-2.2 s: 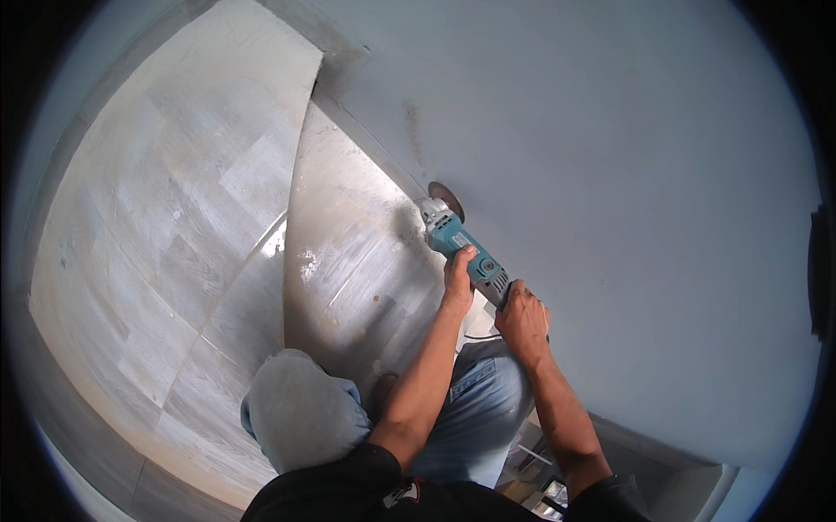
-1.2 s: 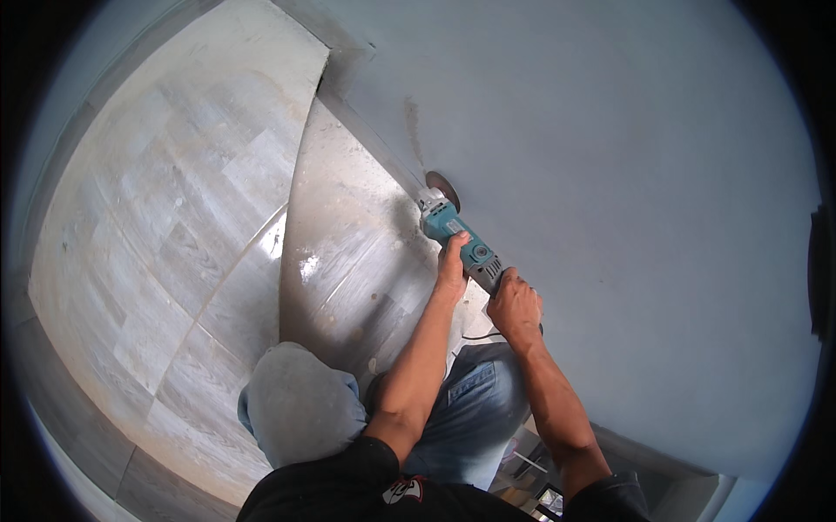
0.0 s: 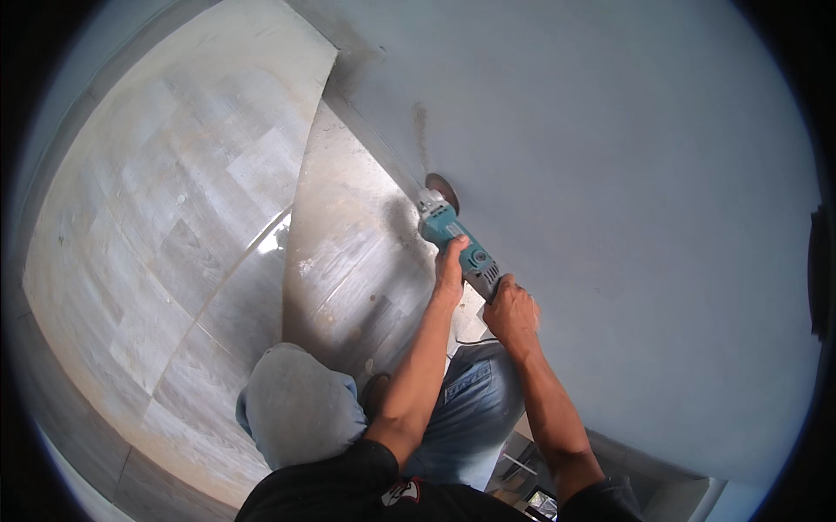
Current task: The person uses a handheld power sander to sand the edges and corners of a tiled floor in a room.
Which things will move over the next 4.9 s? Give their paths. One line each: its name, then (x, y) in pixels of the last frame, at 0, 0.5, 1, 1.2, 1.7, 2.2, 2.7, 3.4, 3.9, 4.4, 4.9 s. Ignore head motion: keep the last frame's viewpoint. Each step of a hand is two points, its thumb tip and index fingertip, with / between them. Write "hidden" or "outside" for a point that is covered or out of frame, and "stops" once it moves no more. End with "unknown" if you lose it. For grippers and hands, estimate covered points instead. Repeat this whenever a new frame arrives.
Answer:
teal handheld power sander: (458, 239) (464, 250) (465, 251) (461, 247) (464, 250) (464, 252) (465, 247) (460, 241) (458, 240) (452, 221) (452, 215)
left hand: (461, 237)/(466, 237) (465, 247)/(470, 248) (467, 247)/(470, 248) (461, 244)/(464, 242) (464, 247)/(466, 247) (463, 249)/(467, 250) (464, 244)/(467, 245) (460, 240)/(463, 237) (458, 239)/(461, 238) (451, 217)/(454, 216) (451, 214)/(452, 212)
right hand: (500, 300)/(507, 291) (504, 306)/(511, 297) (506, 304)/(512, 295) (504, 301)/(511, 292) (508, 302)/(514, 294) (509, 302)/(513, 293) (507, 299)/(513, 291) (505, 297)/(511, 288) (503, 295)/(509, 287) (494, 280)/(501, 271) (492, 279)/(499, 270)

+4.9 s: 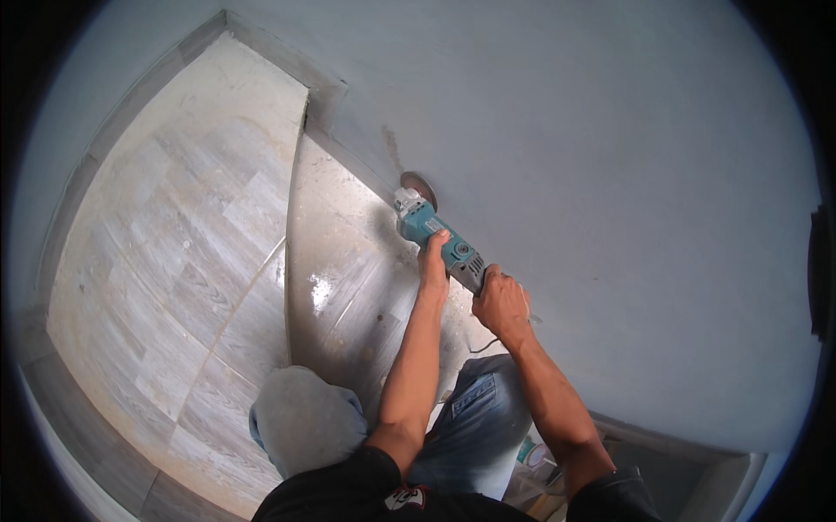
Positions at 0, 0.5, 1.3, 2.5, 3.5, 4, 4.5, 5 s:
teal handheld power sander: (441, 234) (438, 241) (441, 232) (440, 222) (446, 235) (445, 235) (442, 233) (432, 199)
left hand: (440, 233)/(442, 230) (439, 239)/(442, 235) (440, 232)/(442, 229) (442, 223)/(442, 220) (450, 237)/(456, 237) (450, 232)/(454, 231) (448, 230)/(451, 229) (438, 195)/(441, 194)
right hand: (486, 293)/(493, 283) (487, 296)/(493, 288) (486, 291)/(493, 282) (486, 289)/(494, 277) (493, 302)/(502, 291) (491, 298)/(503, 287) (488, 296)/(498, 285) (480, 274)/(493, 262)

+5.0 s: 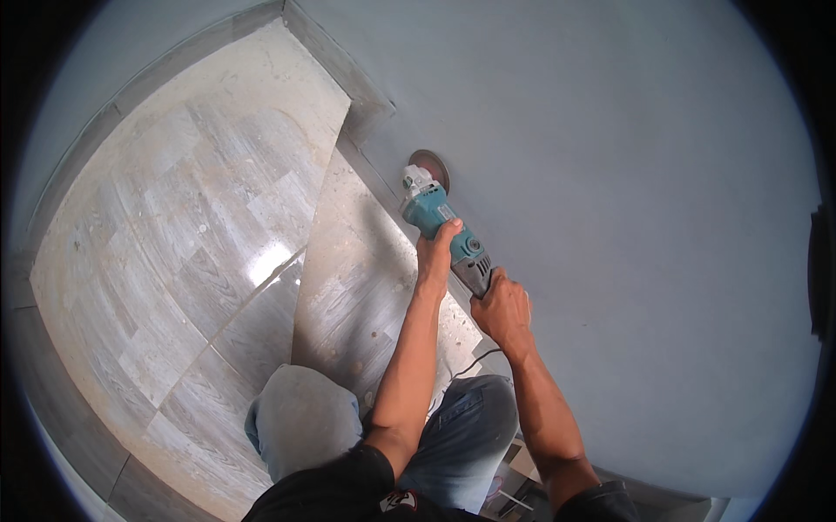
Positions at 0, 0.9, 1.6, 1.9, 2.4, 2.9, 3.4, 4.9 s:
teal handheld power sander: (447, 224) (455, 251) (454, 248) (448, 225) (455, 251) (461, 255) (464, 248) (457, 245)
left hand: (454, 222)/(454, 222) (464, 248)/(463, 248) (464, 244)/(459, 243) (457, 224)/(454, 221) (466, 247)/(463, 247) (472, 248)/(468, 249) (475, 242)/(471, 243) (466, 238)/(466, 241)
right hand: (483, 297)/(495, 288) (490, 316)/(502, 305) (490, 314)/(503, 305) (484, 299)/(497, 288) (490, 318)/(504, 307) (499, 316)/(512, 307) (504, 310)/(515, 300) (496, 308)/(509, 299)

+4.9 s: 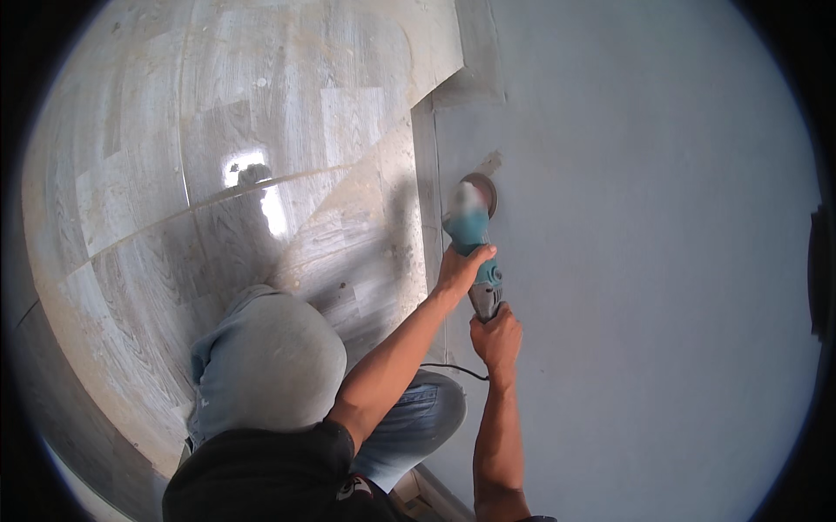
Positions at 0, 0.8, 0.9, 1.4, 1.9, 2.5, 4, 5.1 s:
teal handheld power sander: (477, 248) (479, 241) (477, 243) (482, 241) (478, 246) (473, 243) (460, 242) (460, 251)
left hand: (494, 247)/(486, 250) (494, 241)/(488, 243) (491, 242)/(484, 245) (498, 243)/(490, 246) (493, 246)/(486, 248) (488, 244)/(480, 245) (467, 235)/(461, 234) (463, 248)/(462, 251)
right hand: (480, 321)/(493, 318) (482, 316)/(493, 311) (483, 316)/(493, 311) (484, 318)/(497, 315) (483, 320)/(496, 316) (481, 317)/(492, 312) (469, 312)/(476, 306) (473, 324)/(482, 317)

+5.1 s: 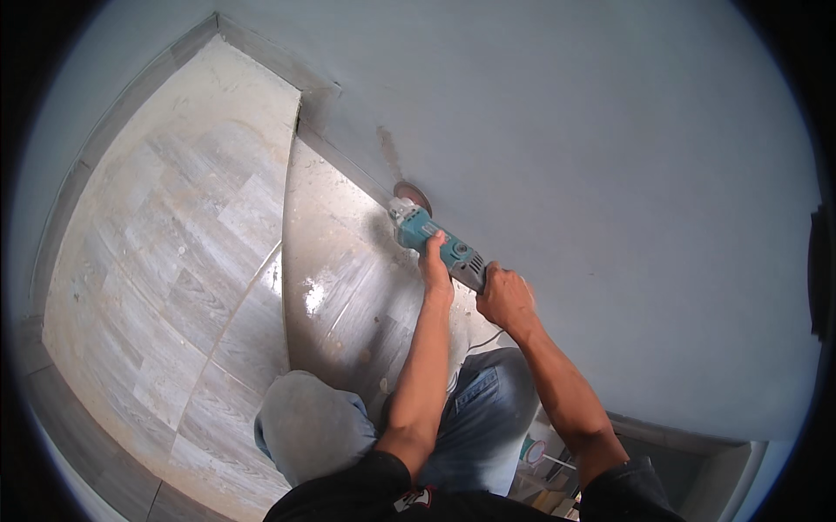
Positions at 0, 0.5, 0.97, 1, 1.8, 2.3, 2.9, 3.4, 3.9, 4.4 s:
teal handheld power sander: (438, 238) (447, 255) (418, 236) (417, 235) (400, 264) (467, 207) (615, 187) (656, 211) (719, 215) (725, 215)
left hand: (437, 234)/(442, 233) (450, 249)/(454, 249) (428, 235)/(424, 231) (427, 235)/(422, 230) (427, 248)/(413, 256) (501, 175)/(471, 205) (656, 153)/(596, 171) (701, 178)/(644, 189) (736, 186)/(677, 187) (749, 198)/(701, 189)
right hand: (489, 293)/(496, 280) (498, 303)/(505, 290) (476, 297)/(489, 279) (475, 297)/(488, 278) (495, 327)/(499, 297) (594, 268)/(580, 245) (659, 272)/(639, 242) (663, 293)/(645, 253) (711, 287)/(689, 271) (707, 296)/(687, 274)

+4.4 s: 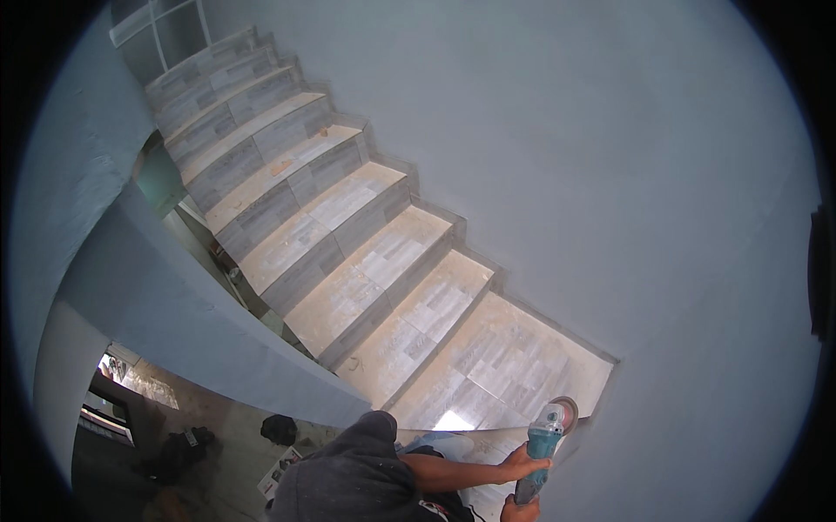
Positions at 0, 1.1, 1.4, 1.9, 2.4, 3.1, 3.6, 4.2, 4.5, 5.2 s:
teal handheld power sander: (541, 450) (520, 456) (518, 457) (512, 458) (513, 457) (517, 460) (513, 455) (543, 390) (560, 362) (576, 383)
left hand: (550, 463)/(546, 448) (525, 465)/(522, 462) (524, 466)/(522, 462) (518, 468)/(518, 462) (516, 466)/(518, 457) (521, 474)/(521, 470) (514, 468)/(516, 464) (546, 400)/(545, 398) (561, 368)/(559, 370) (578, 386)/(576, 390)
right hand: (513, 496)/(520, 497) (484, 507)/(503, 509) (478, 508)/(500, 511) (472, 512)/(491, 514) (472, 509)/(491, 514) (469, 512)/(493, 518) (461, 504)/(484, 511) (505, 438)/(524, 446) (521, 395)/(536, 408) (540, 412)/(551, 422)

